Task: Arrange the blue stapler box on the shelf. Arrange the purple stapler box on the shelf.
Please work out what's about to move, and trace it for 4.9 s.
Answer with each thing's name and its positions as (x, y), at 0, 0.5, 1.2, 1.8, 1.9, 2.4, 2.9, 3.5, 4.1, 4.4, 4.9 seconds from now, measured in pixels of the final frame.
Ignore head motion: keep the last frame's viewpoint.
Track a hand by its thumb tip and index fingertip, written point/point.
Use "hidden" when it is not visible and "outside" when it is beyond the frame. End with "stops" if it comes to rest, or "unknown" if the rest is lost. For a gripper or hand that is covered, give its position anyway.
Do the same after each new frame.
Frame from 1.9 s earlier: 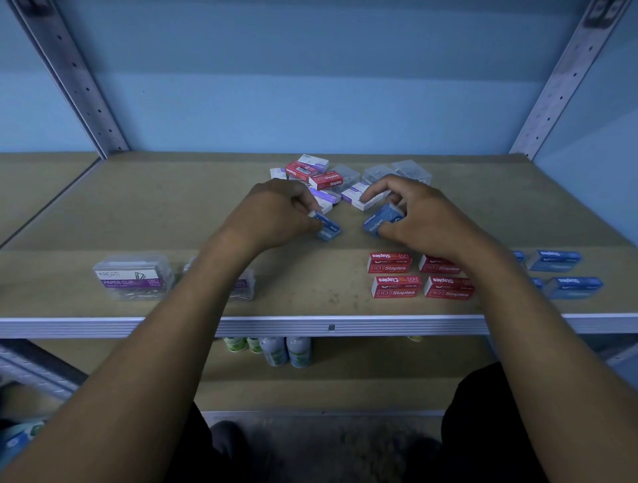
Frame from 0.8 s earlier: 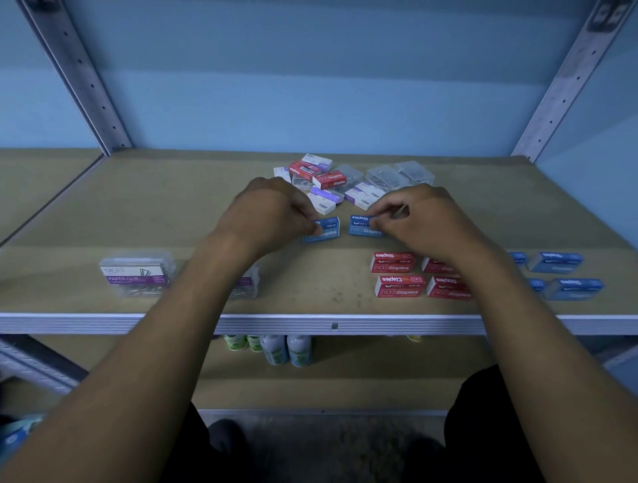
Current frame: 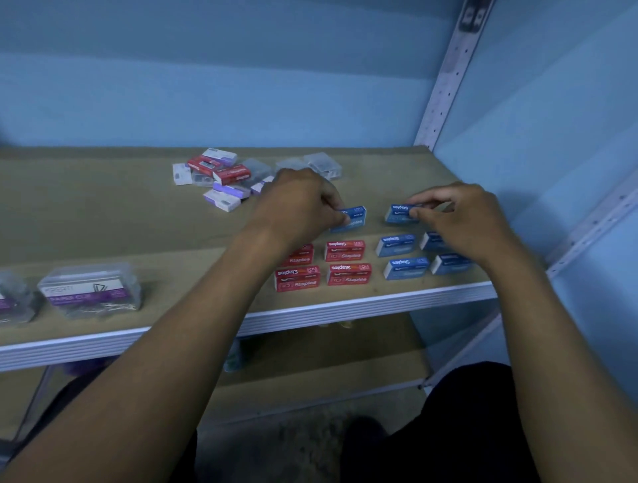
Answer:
blue staples box: (349, 218) (388, 211) (391, 226) (386, 226) stops
blue staples box: (402, 214) (425, 214) (426, 224) stops
purple and white staples box: (222, 200) (222, 200) (222, 200) (222, 200) (222, 200) (222, 200) (225, 203) (225, 244) (221, 239) (206, 246) (174, 285)
purple and white staples box: (258, 188) (258, 188) (258, 188) (258, 188) (258, 188) (258, 188) (264, 191) (278, 219) (277, 219) (254, 213) (229, 269)
left hand: (348, 217)/(341, 211) (387, 204)/(376, 195) (391, 222)/(380, 213) (313, 203)/(304, 189) (288, 205)/(279, 187) (232, 215)/(204, 201) (236, 221)/(218, 198) (214, 245)/(214, 228) (212, 220)/(222, 225) (195, 227)/(205, 232) (164, 269)/(173, 266)
right hand: (413, 211)/(408, 202) (431, 208)/(425, 202) (436, 217)/(428, 212) (386, 180)/(374, 177) (361, 177)/(350, 173) (280, 194)/(266, 189) (284, 211)/(263, 197) (291, 213)/(279, 206) (281, 209)/(278, 210) (266, 209)/(254, 205) (232, 263)/(226, 261)

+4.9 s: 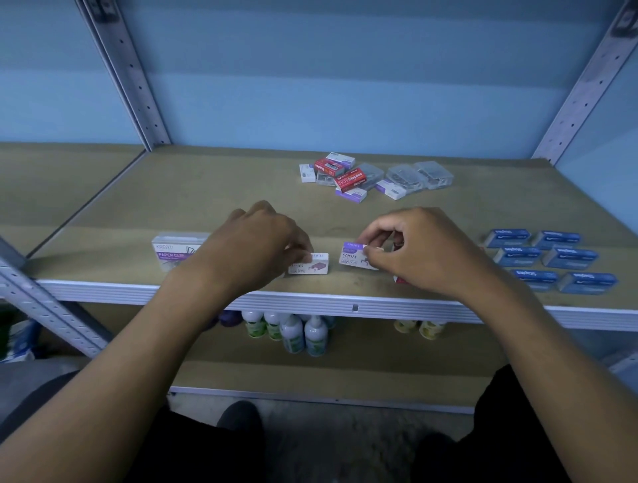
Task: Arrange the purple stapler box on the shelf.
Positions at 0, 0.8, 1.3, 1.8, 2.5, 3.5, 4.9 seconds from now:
purple and white staples box: (359, 256) (357, 269) stops
purple and white staples box: (351, 193) (351, 193) (351, 193) (351, 193) (351, 193) (351, 193) (350, 214)
purple and white staples box: (391, 189) (391, 189) (391, 189) (391, 189) (391, 189) (391, 189) (394, 209)
clear paper clip box: (179, 250) (179, 250) (179, 250) (182, 254) (165, 253) stops
clear paper clip box: (256, 251) (256, 251) (256, 251) (235, 259) (224, 261) (247, 242) (247, 242)
left hand: (312, 248)/(314, 248) (307, 254)/(309, 251) (220, 212)/(237, 206) (173, 252)/(192, 230) (178, 225)/(188, 198) (386, 216)/(365, 201) (332, 210)/(360, 198)
right hand: (365, 251)/(359, 248) (361, 259)/(353, 257) (331, 234)/(325, 221) (250, 255)/(254, 230) (253, 243)/(262, 226) (390, 210)/(395, 194) (394, 208)/(404, 214)

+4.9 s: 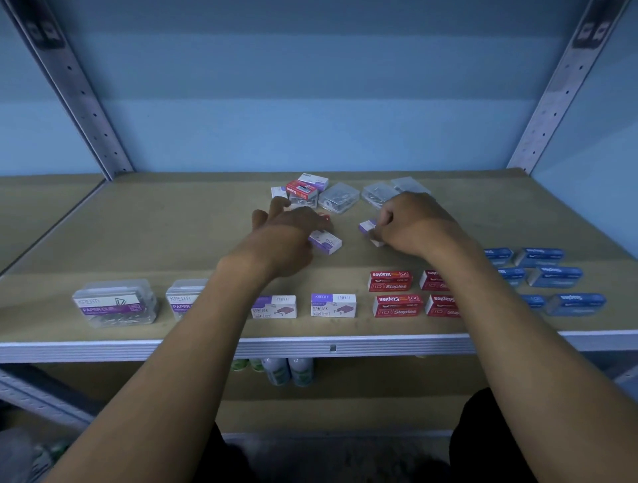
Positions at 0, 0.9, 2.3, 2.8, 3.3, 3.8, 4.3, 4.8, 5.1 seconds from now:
purple and white staples box: (325, 240) (324, 251) (320, 254) (314, 255) (278, 271) (273, 283) stops
purple and white staples box: (371, 231) (377, 248) (377, 249) (375, 249) (334, 267) (331, 279) stops
red staples box: (324, 217) (324, 217) (324, 217) (324, 217) (324, 217) (324, 217) (324, 217) (306, 222) (307, 224)
left hand: (304, 238)/(334, 223) (317, 254)/(316, 241) (318, 257)/(326, 245) (313, 251)/(313, 242) (281, 270)/(280, 257) (279, 282)/(276, 269) (276, 243)/(279, 211) (289, 202)/(301, 180) (299, 204)/(306, 184)
right hand: (370, 231)/(381, 237) (383, 244)/(378, 242) (386, 242)/(380, 241) (376, 246)/(377, 242) (337, 265)/(334, 260) (332, 278)/(327, 273) (335, 238)/(328, 221) (319, 226)/(307, 211) (317, 226)/(307, 214)

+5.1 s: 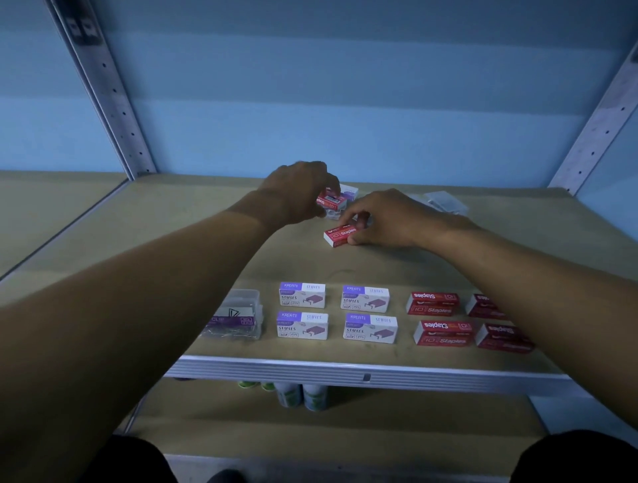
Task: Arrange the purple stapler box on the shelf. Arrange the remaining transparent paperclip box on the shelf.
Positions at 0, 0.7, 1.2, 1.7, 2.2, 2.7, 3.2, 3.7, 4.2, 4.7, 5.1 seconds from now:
red staples box: (332, 201) (327, 205) (324, 240) (317, 259) (314, 260) (341, 252) (418, 269) (425, 278) stops
red staples box: (341, 235) (355, 245) (358, 257) (358, 260) (359, 261) (397, 253) (482, 273) (489, 285) stops
left hand: (328, 214)/(337, 193) (322, 201)/(327, 198) (316, 222)/(332, 221) (309, 243)/(328, 241) (303, 259)/(307, 246) (332, 245)/(336, 243) (418, 264)/(416, 259) (428, 274)/(426, 268) (411, 247)/(396, 245) (399, 240)/(374, 206) (388, 240)/(374, 212)
right hand: (346, 238)/(336, 225) (357, 260)/(361, 237) (363, 269)/(368, 250) (369, 261)/(367, 251) (367, 251)/(366, 239) (406, 247)/(404, 241) (493, 268)/(492, 264) (496, 281)/(497, 276) (473, 249)/(473, 227) (413, 226)/(416, 202) (414, 232)/(421, 218)

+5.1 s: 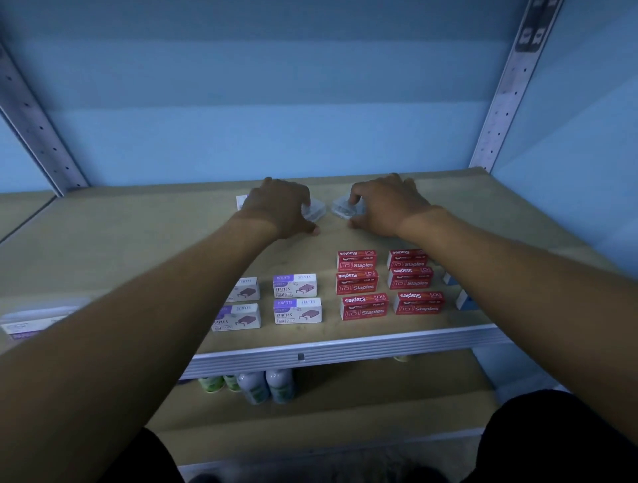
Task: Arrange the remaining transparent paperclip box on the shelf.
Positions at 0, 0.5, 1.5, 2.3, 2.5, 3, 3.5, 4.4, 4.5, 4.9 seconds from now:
clear paper clip box: (312, 209) (302, 237) (289, 229) (288, 213) (287, 218) (262, 233) (129, 231) (56, 289) (69, 285) (69, 285)
clear paper clip box: (348, 207) (346, 231) (358, 219) (355, 219) (355, 219) (353, 218) (244, 230) (126, 277) (118, 278) (128, 266)
left hand: (321, 229)/(307, 204) (300, 247)/(294, 228) (286, 207)/(279, 224) (301, 214)/(282, 203) (296, 213)/(277, 205) (264, 234)/(253, 222) (132, 233)/(133, 209) (72, 287)/(85, 257) (74, 282)/(81, 245) (174, 232)/(167, 213)
right hand: (345, 219)/(351, 205) (347, 238)/(348, 219) (362, 194)/(364, 202) (361, 213)/(364, 203) (361, 214)/(362, 202) (362, 215)/(364, 200) (267, 228)/(266, 209) (176, 272)/(175, 252) (171, 266)/(176, 248) (243, 228)/(238, 227)

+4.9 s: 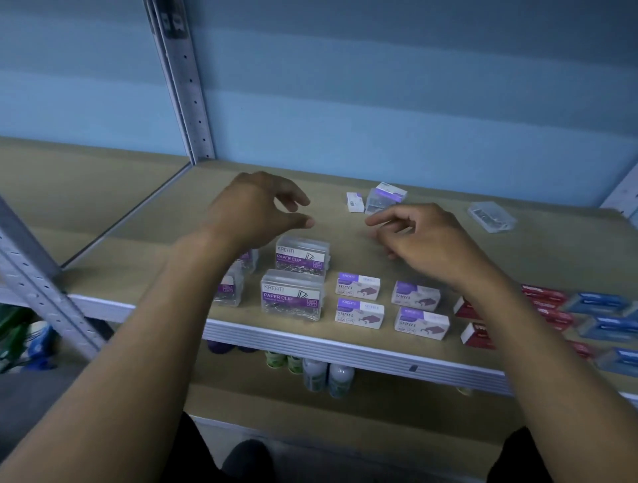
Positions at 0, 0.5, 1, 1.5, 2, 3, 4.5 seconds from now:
purple and white staples box: (355, 202) (355, 202) (356, 204) (378, 201) (371, 230) (372, 258) (368, 267)
purple and white staples box: (391, 192) (391, 192) (392, 191) (414, 196) (430, 242) (420, 256) (412, 265)
left hand: (315, 220)/(309, 201) (359, 218)/(351, 198) (361, 214)/(353, 195) (391, 219)/(378, 194) (385, 240)/(363, 213) (371, 261)/(365, 244) (364, 269)/(363, 255)
right hand: (374, 229)/(368, 226) (404, 199)/(407, 183) (393, 197)/(403, 204) (419, 200)/(419, 203) (431, 252)/(435, 241) (431, 248)/(422, 248) (414, 270)/(408, 256)

